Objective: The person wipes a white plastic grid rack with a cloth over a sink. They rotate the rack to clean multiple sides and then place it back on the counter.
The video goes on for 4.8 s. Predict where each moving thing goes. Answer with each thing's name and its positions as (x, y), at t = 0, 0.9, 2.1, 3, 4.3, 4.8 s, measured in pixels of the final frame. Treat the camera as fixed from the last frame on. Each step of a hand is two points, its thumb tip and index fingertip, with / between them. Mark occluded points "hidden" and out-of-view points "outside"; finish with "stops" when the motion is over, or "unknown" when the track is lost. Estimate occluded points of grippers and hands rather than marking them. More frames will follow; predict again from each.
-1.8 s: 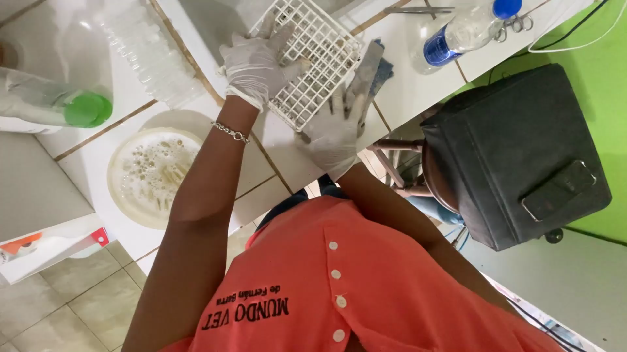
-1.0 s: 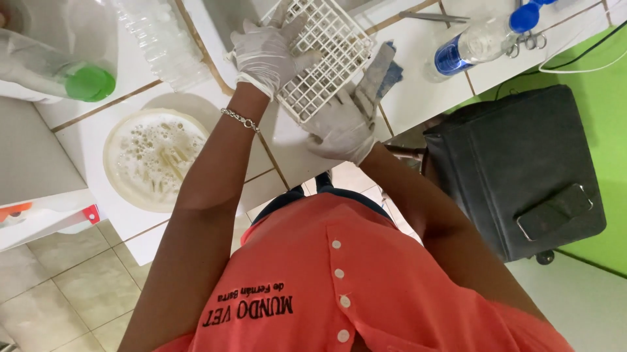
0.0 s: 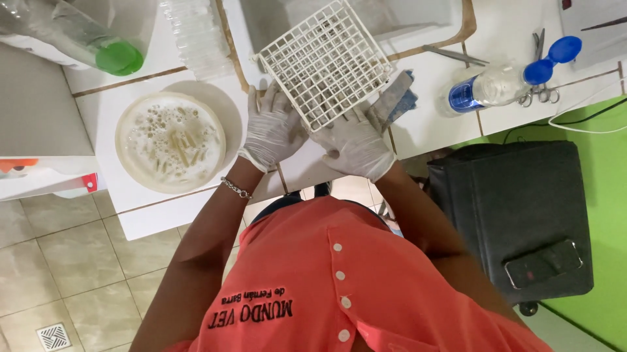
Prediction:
grey cleaning cloth: (338, 137) (350, 131) (350, 131) (350, 131) (329, 167) (385, 129)
left hand: (303, 133)/(307, 101) (320, 137)/(306, 116) (325, 134)/(316, 88) (324, 146)/(314, 87) (319, 125)/(325, 104) (314, 126)/(319, 108)
right hand: (327, 157)/(318, 131) (361, 33)/(365, 12) (362, 43)/(361, 14) (361, 44)/(359, 15) (311, 167)/(308, 136) (377, 117)/(374, 121)

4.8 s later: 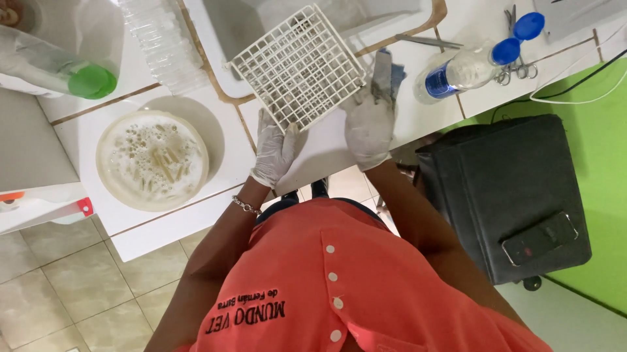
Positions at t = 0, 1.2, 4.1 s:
white plastic grid rack: (297, 69) (289, 58) (297, 61)
grey cleaning cloth: (364, 122) (354, 115) (353, 114)
left hand: (292, 127)/(296, 108) (247, 62)/(265, 84) (321, 83)/(315, 47)
right hand: (356, 111)/(353, 115) (350, 89)/(350, 64) (324, 110)/(328, 104)

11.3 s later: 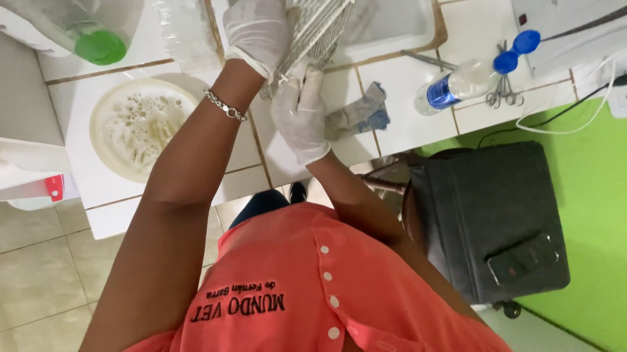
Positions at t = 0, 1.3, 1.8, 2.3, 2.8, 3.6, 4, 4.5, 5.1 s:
white plastic grid rack: (313, 34) (306, 51) (298, 64) (298, 63) (291, 65) (295, 64) (295, 60) (300, 67) (292, 59)
grey cleaning cloth: (292, 93) (334, 98) (338, 117) (335, 114) (330, 122) (332, 116) (320, 117) (347, 116) (340, 114)
left hand: (297, 7)/(282, 14) (299, 37)/(282, 15) (285, 59)/(282, 44) (263, 70)/(245, 76) (281, 70)/(247, 84) (278, 66)/(247, 80) (281, 64)/(244, 81) (288, 80)/(261, 95) (281, 70)/(260, 88)
right hand: (306, 82)/(297, 82) (343, 85)/(336, 92) (369, 77)/(375, 77) (344, 84)/(349, 69) (341, 97)/(337, 88) (343, 86)/(338, 81) (339, 94)/(347, 68) (366, 72)/(366, 70) (347, 83)/(340, 73)

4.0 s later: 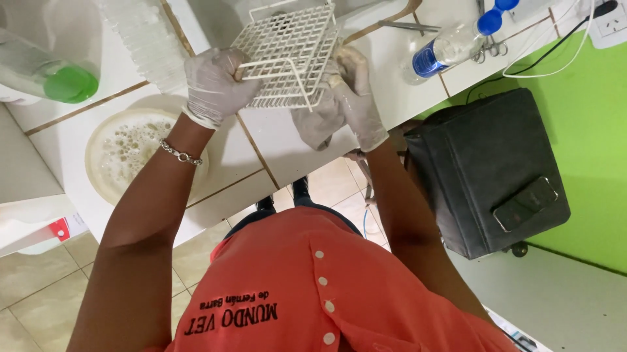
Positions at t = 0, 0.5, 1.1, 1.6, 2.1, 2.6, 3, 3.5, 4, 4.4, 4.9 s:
white plastic grid rack: (284, 56) (290, 62) (280, 55) (283, 56) (281, 57) (286, 59) (286, 53) (283, 55) (283, 63) (291, 73) (302, 65)
grey cleaning cloth: (319, 110) (344, 102) (338, 102) (345, 96) (337, 100) (338, 102) (342, 94) (340, 104) (349, 74) (345, 88) (348, 103)
left hand: (270, 63)/(236, 88) (281, 78)/(256, 98) (272, 68)/(252, 91) (267, 77)/(249, 97) (267, 71)/(247, 88) (265, 82)/(248, 96) (269, 93)/(276, 61) (263, 86)/(270, 58) (261, 90)/(263, 81) (301, 117)/(281, 79) (300, 104)/(303, 67)
right hand: (334, 82)/(338, 55) (355, 53)/(355, 52) (340, 69)/(331, 60) (341, 56)/(342, 45) (340, 63)/(330, 59) (339, 43)/(335, 37) (343, 47)/(347, 41) (340, 82)/(342, 68) (341, 17)/(338, 27) (329, 46)/(337, 52) (334, 78)/(344, 84)

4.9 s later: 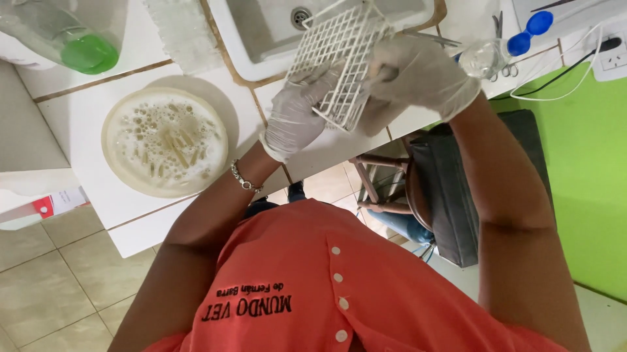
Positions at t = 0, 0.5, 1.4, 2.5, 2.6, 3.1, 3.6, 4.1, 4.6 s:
white plastic grid rack: (339, 63) (336, 55) (335, 49) (332, 64) (321, 65) (318, 69) (318, 69) (323, 73) (323, 84)
grey cleaning cloth: (379, 106) (362, 87) (356, 77) (379, 93) (381, 86) (375, 91) (381, 62) (381, 43) (384, 75)
left hand: (330, 101)/(341, 65) (319, 91)/(328, 51) (314, 85)/(319, 46) (307, 111)/(337, 74) (300, 118)/(338, 80) (299, 119)/(335, 78) (300, 111)/(329, 78) (315, 115)/(330, 79) (315, 126)/(349, 100)
right hand: (369, 79)/(379, 87) (348, 77)/(381, 96) (345, 79)/(374, 94) (376, 71)/(378, 77) (386, 55)/(387, 59) (386, 76)/(374, 68) (380, 21)/(364, 21) outside/(384, 28) (364, 59)/(377, 69)

